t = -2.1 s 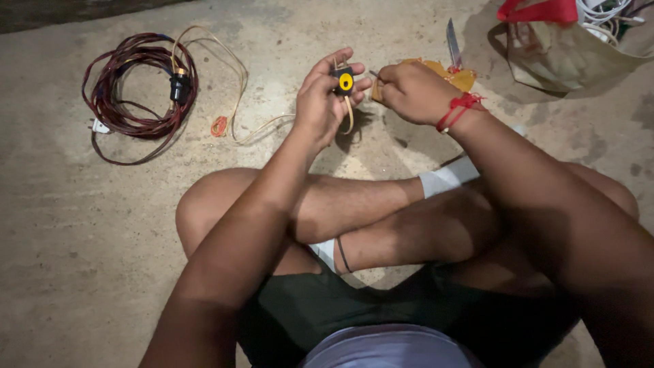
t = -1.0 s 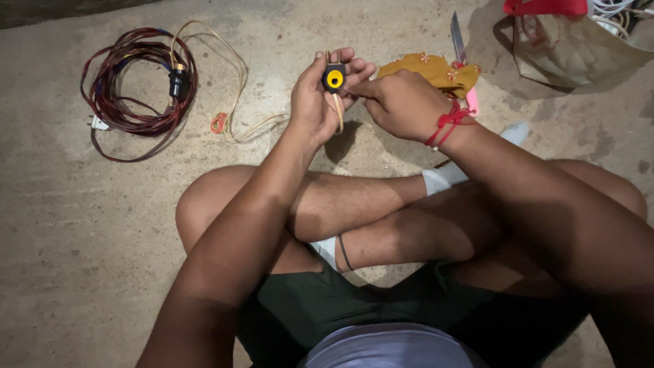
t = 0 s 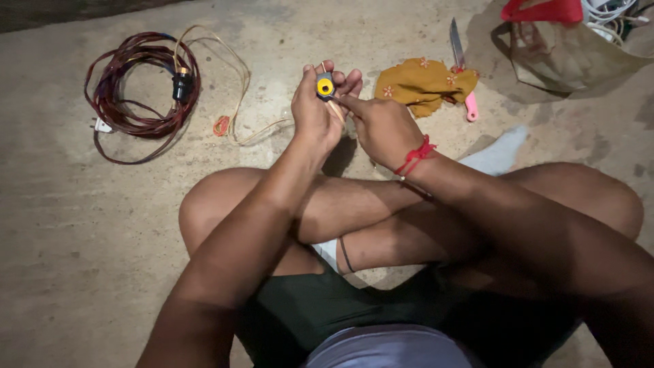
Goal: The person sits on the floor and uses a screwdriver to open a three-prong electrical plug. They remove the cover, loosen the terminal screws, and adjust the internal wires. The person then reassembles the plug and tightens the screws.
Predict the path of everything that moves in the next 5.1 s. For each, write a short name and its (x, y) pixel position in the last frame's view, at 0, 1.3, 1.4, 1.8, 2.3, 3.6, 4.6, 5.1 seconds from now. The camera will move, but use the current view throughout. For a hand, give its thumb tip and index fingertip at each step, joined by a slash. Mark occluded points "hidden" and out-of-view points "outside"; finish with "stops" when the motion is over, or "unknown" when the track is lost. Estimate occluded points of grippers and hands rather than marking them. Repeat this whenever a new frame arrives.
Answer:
black electrical plug with cream cord: (325, 86) (334, 84) (337, 85) (346, 90) (344, 89) (323, 72) (333, 77) (335, 81)
black and orange screwdriver: (340, 100) (364, 88) (376, 91) (368, 94) (375, 90) (396, 79) (355, 93) (355, 97)
round yellow plug cap: (325, 88) (334, 86) (339, 86) (349, 92) (353, 93) (366, 80) stops
round yellow plug cap: hidden hidden hidden hidden hidden (322, 74) (335, 80) (337, 84)
left hand: (306, 66)/(330, 66) (315, 65)/(340, 64) (320, 65)/(346, 62) (333, 69)/(359, 64) (327, 68)/(351, 65) (335, 69)/(327, 61) (318, 57)/(341, 43) (323, 60)/(342, 58)
right hand: (354, 116)/(337, 97) (361, 95)/(353, 76) (361, 90)/(356, 68) (352, 98)/(352, 76) (355, 96)/(365, 88) (392, 96)/(396, 88) (369, 100)/(357, 98) (367, 104)/(357, 106)

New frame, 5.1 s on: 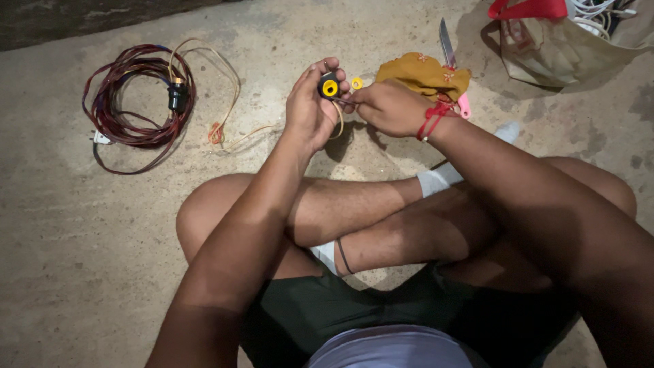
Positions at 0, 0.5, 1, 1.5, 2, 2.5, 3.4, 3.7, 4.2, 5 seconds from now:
black and orange screwdriver: (347, 101) (350, 109) (337, 111) (337, 112) (340, 114) (341, 117) (342, 112) (348, 98) (373, 89) (391, 81)
round yellow plug cap: (330, 89) (333, 98) (323, 95) (322, 94) (324, 96) (324, 96) (323, 92) (326, 92) (340, 95) (360, 84)
left hand: (315, 66)/(334, 64) (320, 75)/(336, 77) (307, 74)/(322, 75) (309, 73)/(324, 74) (312, 74)/(327, 75) (313, 74)/(328, 76) (313, 74)/(327, 75) (318, 78)/(327, 67) (332, 89)/(339, 67) (329, 98)/(336, 62)
right hand: (360, 108)/(351, 109) (362, 119)/(354, 124) (347, 121)/(335, 112) (349, 123)/(334, 108) (351, 126)/(333, 109) (351, 127)/(333, 111) (350, 121)/(334, 111) (351, 106)/(338, 103) (354, 94)/(353, 86) (375, 89)/(380, 88)

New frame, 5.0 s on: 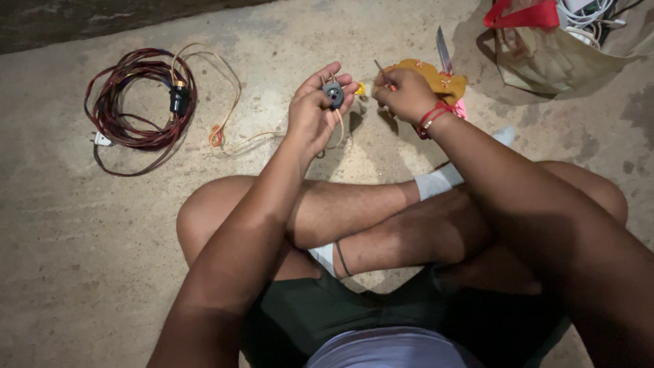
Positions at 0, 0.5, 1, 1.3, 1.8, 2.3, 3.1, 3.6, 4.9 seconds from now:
black electrical plug with cream cord: (333, 94) (329, 86) (326, 86) (327, 80) (322, 70) (326, 70) (331, 77) (333, 82) (333, 83)
black and orange screwdriver: (390, 85) (380, 90) (379, 84) (381, 58) (369, 85) stops
round yellow plug cap: (361, 88) (382, 41) stops
left hand: (330, 101)/(336, 66) (326, 92)/(325, 66) (335, 92)/(326, 67) (321, 77)/(328, 70) (313, 70)/(321, 70) (317, 71)/(323, 69) (326, 78)/(330, 74) (330, 83)/(333, 81) (327, 81)/(332, 83)
right hand: (375, 93)/(379, 92) (375, 95)/(364, 90) (379, 100)/(371, 84) (383, 73)/(371, 63) (378, 96)/(370, 88) (379, 90)/(368, 87) (382, 90)/(373, 93) (378, 92)/(373, 82) (381, 94)/(377, 84)

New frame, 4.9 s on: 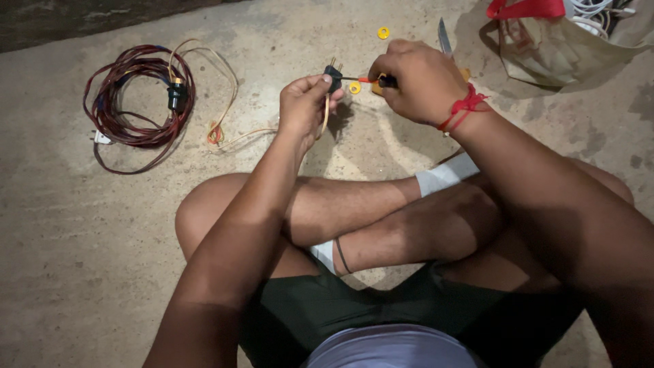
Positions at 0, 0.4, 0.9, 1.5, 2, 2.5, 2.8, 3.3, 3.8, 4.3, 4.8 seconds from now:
right hand: (382, 89)/(377, 79) (387, 76)/(386, 76) (384, 80)/(386, 69) (386, 85)/(382, 77) (384, 89)/(377, 77) (388, 90)/(379, 80) (384, 78)/(379, 71) (382, 94)/(377, 82) (384, 88)/(380, 81) (394, 81)/(388, 77) (388, 81)/(389, 81)

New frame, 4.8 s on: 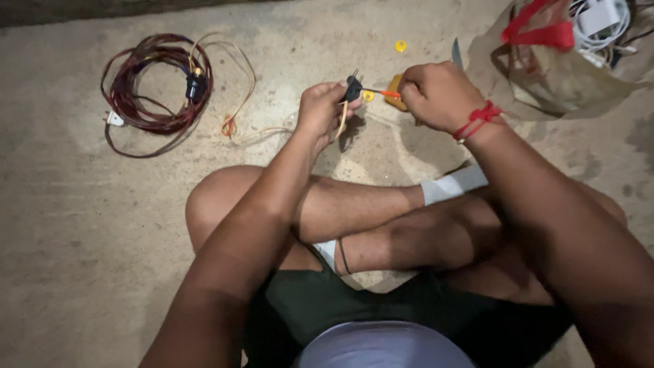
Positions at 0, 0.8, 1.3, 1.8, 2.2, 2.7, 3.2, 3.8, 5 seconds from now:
black and orange screwdriver: (392, 95) (390, 83) (378, 74) (384, 67) stops
right hand: (404, 90)/(405, 90) (407, 69)/(408, 53) (390, 59)/(388, 41) (405, 58)/(403, 42) (401, 61)/(399, 48) (411, 59)/(404, 44) (415, 59)/(404, 45) (417, 57)/(406, 46) (421, 59)/(408, 48)

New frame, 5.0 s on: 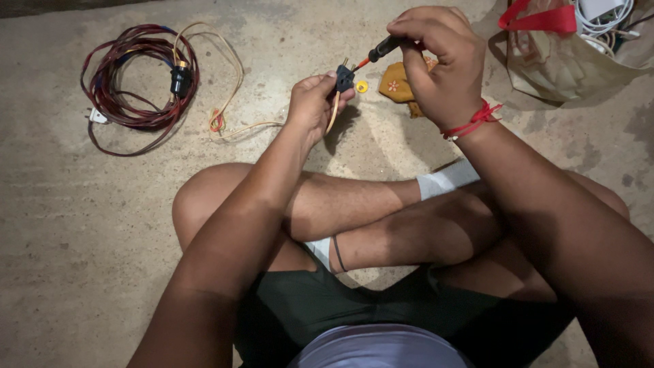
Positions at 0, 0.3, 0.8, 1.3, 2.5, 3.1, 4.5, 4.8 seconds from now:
black electrical plug with cream cord: (344, 79) (343, 78) (338, 73) (335, 71) stops
black and orange screwdriver: (375, 55) (373, 57) (374, 47) (380, 54) (384, 61) stops
left hand: (332, 72)/(343, 77) (332, 71)/(341, 76) (326, 67)/(335, 72) (325, 67)/(335, 71) (329, 68)/(336, 68) stops
right hand: (414, 45)/(399, 34) (406, 44)/(398, 36) (412, 36)/(403, 17) (406, 32)/(400, 37) (408, 56)/(399, 46) (410, 53)/(402, 48) (411, 50)/(404, 45) (399, 65)/(393, 56)

